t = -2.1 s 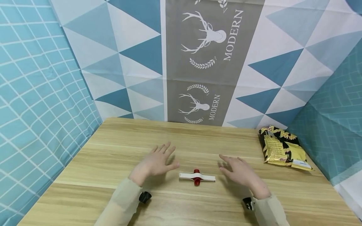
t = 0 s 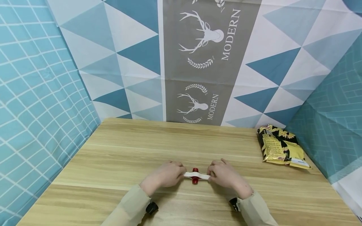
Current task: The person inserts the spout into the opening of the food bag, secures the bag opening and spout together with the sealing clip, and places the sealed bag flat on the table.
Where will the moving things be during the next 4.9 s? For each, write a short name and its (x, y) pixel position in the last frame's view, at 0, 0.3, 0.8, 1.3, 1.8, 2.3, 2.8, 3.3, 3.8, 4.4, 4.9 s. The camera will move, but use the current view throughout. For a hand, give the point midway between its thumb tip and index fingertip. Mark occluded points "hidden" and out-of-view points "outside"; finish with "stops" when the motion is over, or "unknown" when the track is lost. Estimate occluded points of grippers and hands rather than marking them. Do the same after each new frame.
red plastic spout: (195, 176) (195, 171) (195, 163) (196, 158) (194, 155) (193, 153) (193, 153) stops
white sealing clip: (196, 175) (196, 176) (196, 166) (197, 160) (196, 156) (196, 154) stops
left hand: (182, 177) (180, 176) (181, 167) (187, 163) (188, 158) (187, 156) (187, 155) (188, 153) (188, 153) (188, 152) (192, 150)
right hand: (206, 180) (206, 177) (206, 169) (205, 162) (202, 160) (200, 158) (200, 157) (202, 154) stops

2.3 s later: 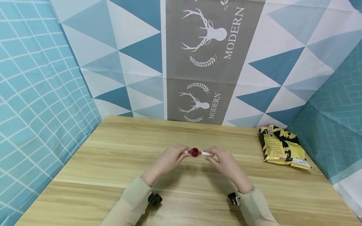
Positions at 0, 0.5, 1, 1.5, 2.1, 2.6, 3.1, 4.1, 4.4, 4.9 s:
left hand: (188, 155) (188, 154) (189, 152) (189, 152) (190, 152) (194, 149) stops
right hand: (201, 158) (202, 156) (203, 153) (204, 153) (204, 152) (202, 153) (203, 152) (208, 149) stops

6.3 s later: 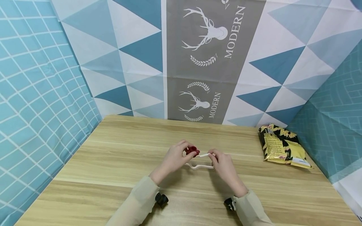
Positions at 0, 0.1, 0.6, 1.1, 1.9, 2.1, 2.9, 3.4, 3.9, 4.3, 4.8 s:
white sealing clip: (199, 161) (199, 162) (196, 167) (195, 172) stops
left hand: (193, 152) (193, 152) (193, 152) (194, 151) (193, 152) (194, 152) (193, 152) (190, 151) (187, 151) stops
right hand: (205, 156) (204, 157) (202, 162) (203, 170) (202, 170) (203, 170) (228, 155) (251, 149) (265, 147) (277, 145) (286, 146)

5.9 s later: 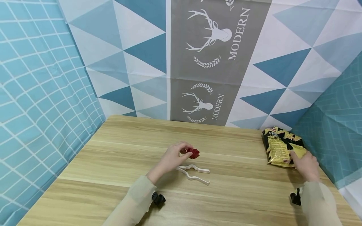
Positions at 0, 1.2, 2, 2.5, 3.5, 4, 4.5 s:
yellow and black snack bag: (287, 149) (287, 151) (286, 148) (286, 148) (278, 146) (275, 147) (270, 149)
right hand: (301, 152) (304, 158) (299, 157) (301, 161) (295, 157) (288, 155) (285, 157)

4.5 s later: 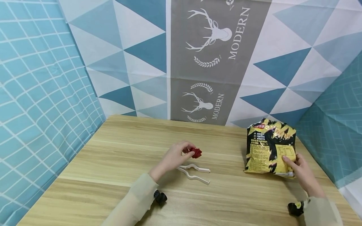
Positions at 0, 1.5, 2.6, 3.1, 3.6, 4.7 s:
red plastic spout: (196, 153) (199, 151) (202, 150) (203, 146) (205, 145) (209, 134)
yellow and black snack bag: (270, 148) (256, 151) (247, 153) (243, 155) (240, 156) (237, 158)
left hand: (192, 152) (196, 149) (199, 148) (200, 144) (201, 143) (206, 131)
right hand: (285, 157) (269, 158) (259, 159) (256, 160) stops

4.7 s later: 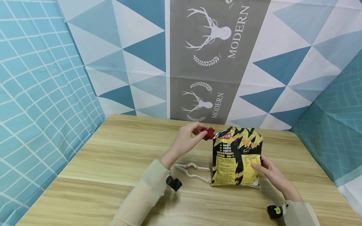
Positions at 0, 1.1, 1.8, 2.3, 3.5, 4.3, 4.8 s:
red plastic spout: (208, 133) (218, 136) (219, 137) stops
left hand: (205, 131) (215, 135) (217, 138) (219, 139) (221, 139) stops
right hand: (252, 159) (251, 158) (250, 158) (253, 143) (230, 140) (228, 141) (227, 141)

